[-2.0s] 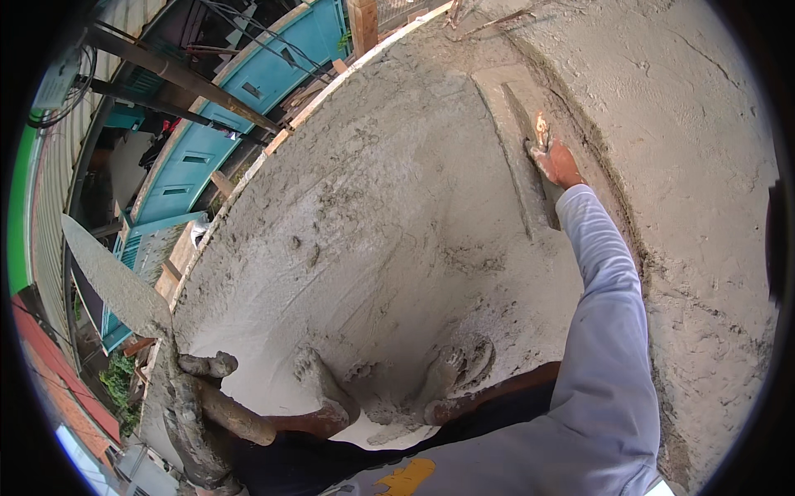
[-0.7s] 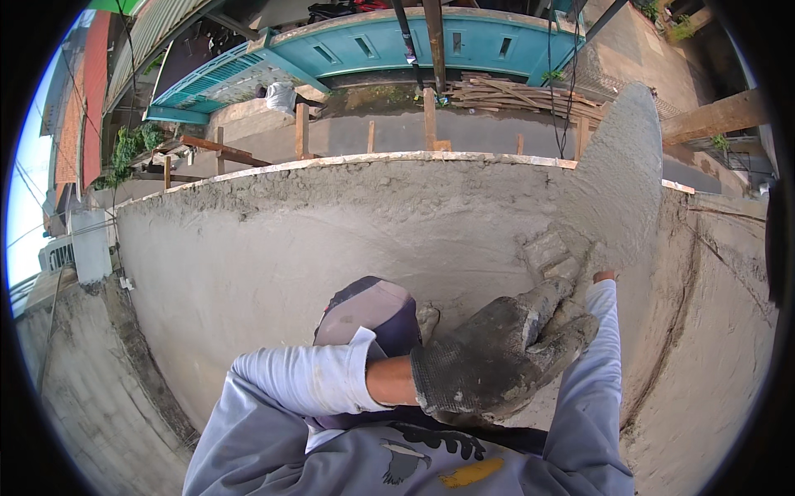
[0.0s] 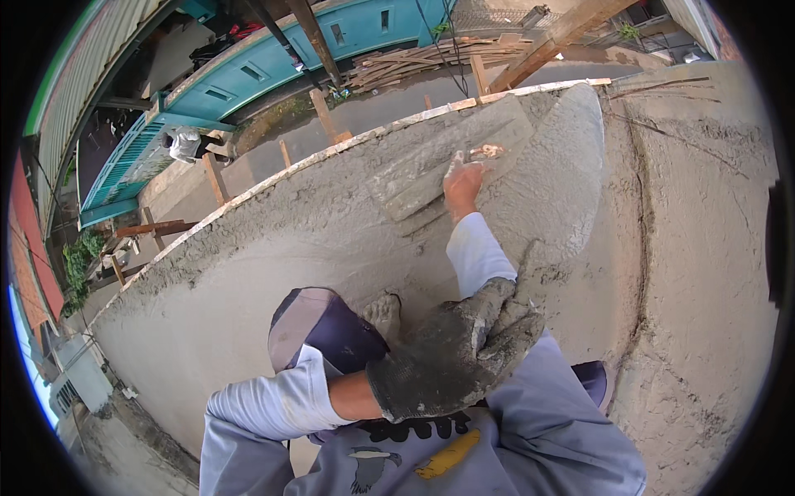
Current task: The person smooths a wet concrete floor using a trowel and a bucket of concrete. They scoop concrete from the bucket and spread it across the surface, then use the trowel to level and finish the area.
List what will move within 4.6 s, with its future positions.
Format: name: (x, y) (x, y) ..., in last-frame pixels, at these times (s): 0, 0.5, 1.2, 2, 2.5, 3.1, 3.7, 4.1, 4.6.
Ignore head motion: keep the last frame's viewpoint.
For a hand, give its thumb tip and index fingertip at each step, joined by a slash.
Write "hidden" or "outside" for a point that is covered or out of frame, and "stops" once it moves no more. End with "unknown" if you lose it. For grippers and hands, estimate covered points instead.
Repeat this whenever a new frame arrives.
rectangular plastering float: (447, 164) (467, 153) (484, 134) (458, 151) (433, 152) (463, 156) (474, 145) (406, 202) (533, 240)
pointed trowel with wooden handle: (553, 217) (296, 141) (371, 152) (248, 171) (234, 196) (272, 167) (342, 159) (386, 120) (409, 125)
left hand: (518, 345)/(517, 301) (369, 230)/(328, 171) (354, 251)/(374, 225) (249, 230)/(302, 214) (232, 263)/(284, 226) (266, 241)/(301, 198) (336, 230)/(359, 186) (389, 176)/(395, 157) (400, 179)/(413, 168)
right hand: (457, 158)/(471, 168) (460, 145)/(483, 151) (483, 128)/(505, 121) (464, 156)/(486, 124) (438, 159)/(459, 128) (464, 154)/(498, 137) (478, 145)/(506, 127) (402, 238)/(426, 207) (535, 245)/(550, 254)

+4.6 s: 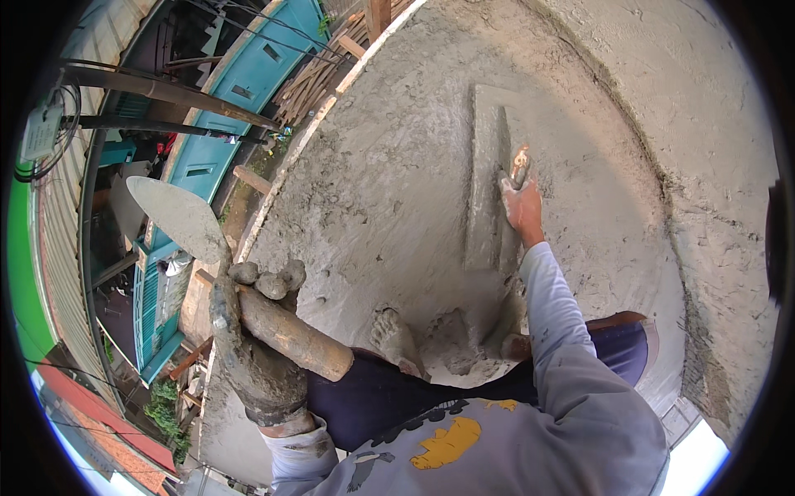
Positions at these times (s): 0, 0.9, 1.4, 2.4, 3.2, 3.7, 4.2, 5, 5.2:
rectangular plastering float: (499, 176) (486, 160) (566, 181) (554, 126) (522, 81) (506, 93) (521, 99) (469, 123) (459, 93)
pointed trowel with wooden handle: (202, 242) (259, 208) (243, 234) (293, 255) (263, 269) (225, 272) (220, 267) (212, 275) (216, 272)
left hand: (215, 296)/(241, 260) (258, 267)/(292, 250) (254, 305)/(270, 270) (312, 340)/(320, 293) (296, 349)/(318, 319) (246, 346)/(280, 325) (245, 344)/(266, 297) (229, 347)/(266, 324) (235, 341)/(271, 320)
right hand: (502, 181)/(527, 179) (487, 175)/(518, 157) (582, 168)/(589, 171) (563, 127)/(582, 110) (519, 55)/(537, 64) (506, 79)/(527, 84) (522, 84)/(544, 87) (471, 118)/(502, 90) (456, 92)/(486, 65)

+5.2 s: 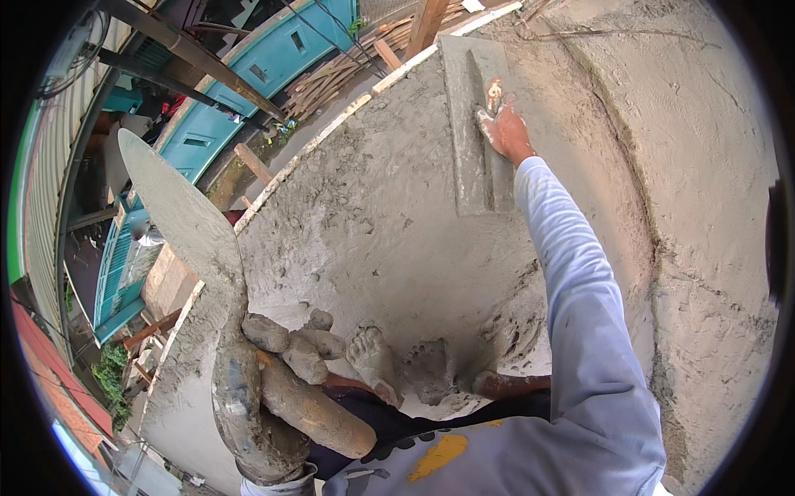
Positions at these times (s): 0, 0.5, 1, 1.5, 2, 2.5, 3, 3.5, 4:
rectangular plastering float: (479, 122) (505, 234) (537, 270) (560, 320) (567, 235) (502, 228) (559, 112) (575, 147) (582, 154)
pointed trowel with wooden handle: (211, 258) (370, 278) (399, 423) (499, 486) (396, 481) (367, 335) (271, 310) (314, 420) (331, 481)
left hand: (224, 351)/(271, 330) (372, 355)/(382, 320) (389, 484)/(385, 425) outside/(466, 467) outside/(377, 475) (408, 425)/(404, 397) (321, 405)/(305, 358) (418, 476)/(364, 440) outside/(384, 470)
right hand: (478, 120)/(511, 100) (504, 255)/(536, 240) (545, 274)/(560, 271) (568, 320)/(581, 322) (580, 224)/(587, 229) (512, 242)/(538, 221) (570, 118)/(590, 99) (592, 159)/(602, 134) (594, 158)/(608, 130)

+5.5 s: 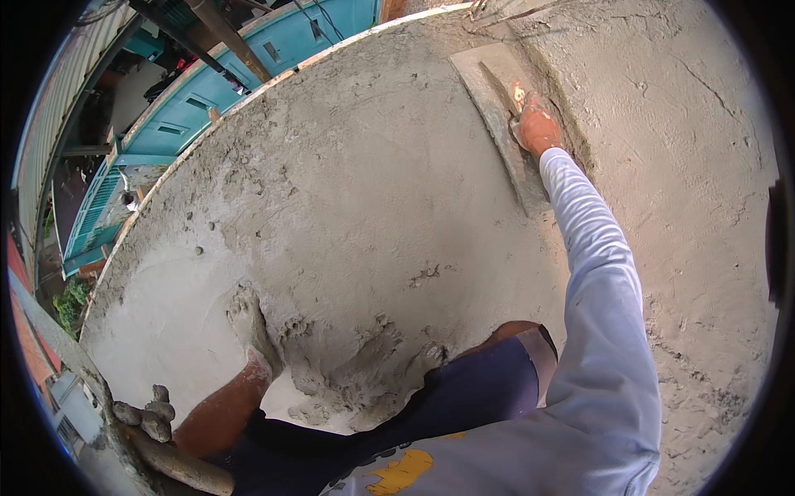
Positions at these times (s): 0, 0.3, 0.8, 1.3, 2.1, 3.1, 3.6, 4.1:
rectangular plastering float: (504, 118) (517, 153) (493, 123) (477, 131) (376, 194) (384, 251) (481, 377) (411, 284)
pointed trowel with wooden handle: hidden hidden hidden hidden (125, 212) (200, 308) (206, 339) (231, 359)
right hand: (518, 131)/(541, 102) (530, 160)/(551, 130) (498, 124)/(527, 99) (485, 137)/(513, 117) (369, 202)/(419, 193) (375, 274)/(412, 267) (480, 371)/(505, 378) (393, 275)/(410, 252)

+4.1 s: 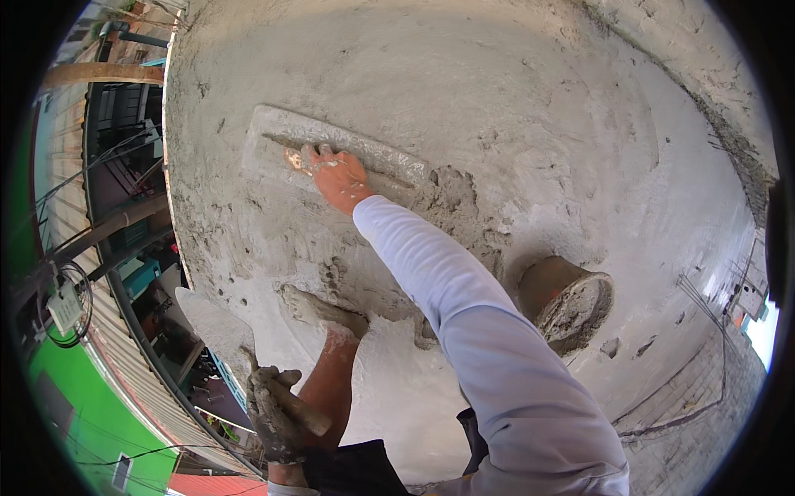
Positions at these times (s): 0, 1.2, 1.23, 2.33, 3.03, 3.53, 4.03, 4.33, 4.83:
rectangular plastering float: (330, 156) (464, 45) (440, 52) (482, 128) (341, 331) (379, 363) (378, 309) (383, 294) (390, 279)
pointed trowel with wooden handle: (230, 337) (224, 343) (225, 347) (318, 396) (293, 420) (429, 278) (590, 296) (579, 320) (603, 300)
left hand: (260, 390)/(273, 373) (242, 396)/(261, 381) (243, 398)/(263, 382) (359, 428)/(368, 418) (326, 444)/(334, 431) (449, 365)/(448, 341) (383, 337)/(369, 314) (394, 337)/(382, 311) (522, 337)/(529, 311)
right hand: (323, 167)/(318, 140) (461, 46)/(489, 25) (442, 46)/(471, 22) (495, 126)/(518, 99) (373, 333)/(351, 313) (468, 347)/(480, 323) (597, 328)/(609, 317) (595, 346)/(602, 342) (597, 333)/(611, 314)

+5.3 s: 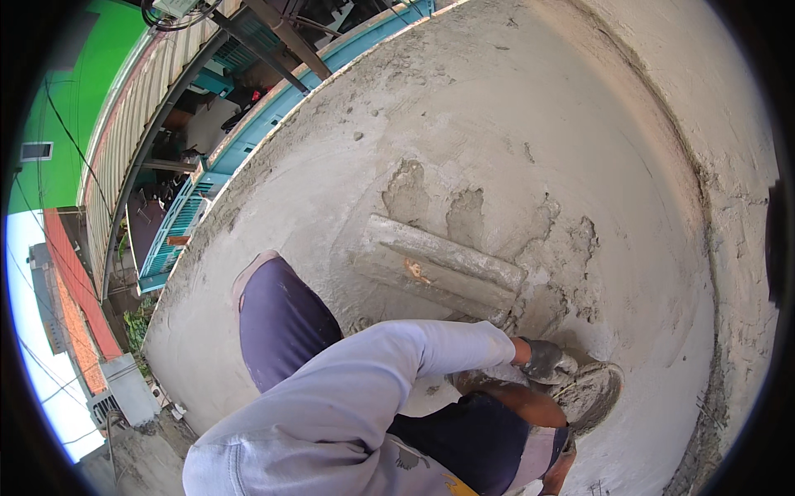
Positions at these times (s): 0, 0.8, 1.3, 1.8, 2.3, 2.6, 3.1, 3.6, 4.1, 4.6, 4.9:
rectangular plastering float: (437, 269) (456, 264) (405, 284) (366, 222) (412, 184) (412, 128) (365, 188) (396, 180) (412, 140) (430, 136) (378, 202)
pointed trowel with wooden handle: (589, 376) (572, 246) (431, 98) (490, 236) hidden hidden hidden hidden (487, 241) stops
left hand: (558, 378)/(569, 372) (450, 288)/(458, 277) (370, 304)/(380, 267) (341, 211)/(325, 189) (331, 184)/(326, 161) (306, 230)/(298, 215) (303, 257)/(303, 251) (383, 227)/(379, 221) (378, 152)/(369, 137) (403, 141)/(395, 133) (366, 208)/(353, 177)
right hand: (560, 442)/(568, 432) (597, 307)/(600, 290) (481, 137)/(487, 107) (531, 278)/(538, 246) (391, 187)/(409, 153) (387, 147)/(404, 128) (352, 220)/(357, 196) (372, 248)/(377, 231) (521, 295)/(530, 265) (550, 333)/(559, 319) (552, 352)/(565, 333)

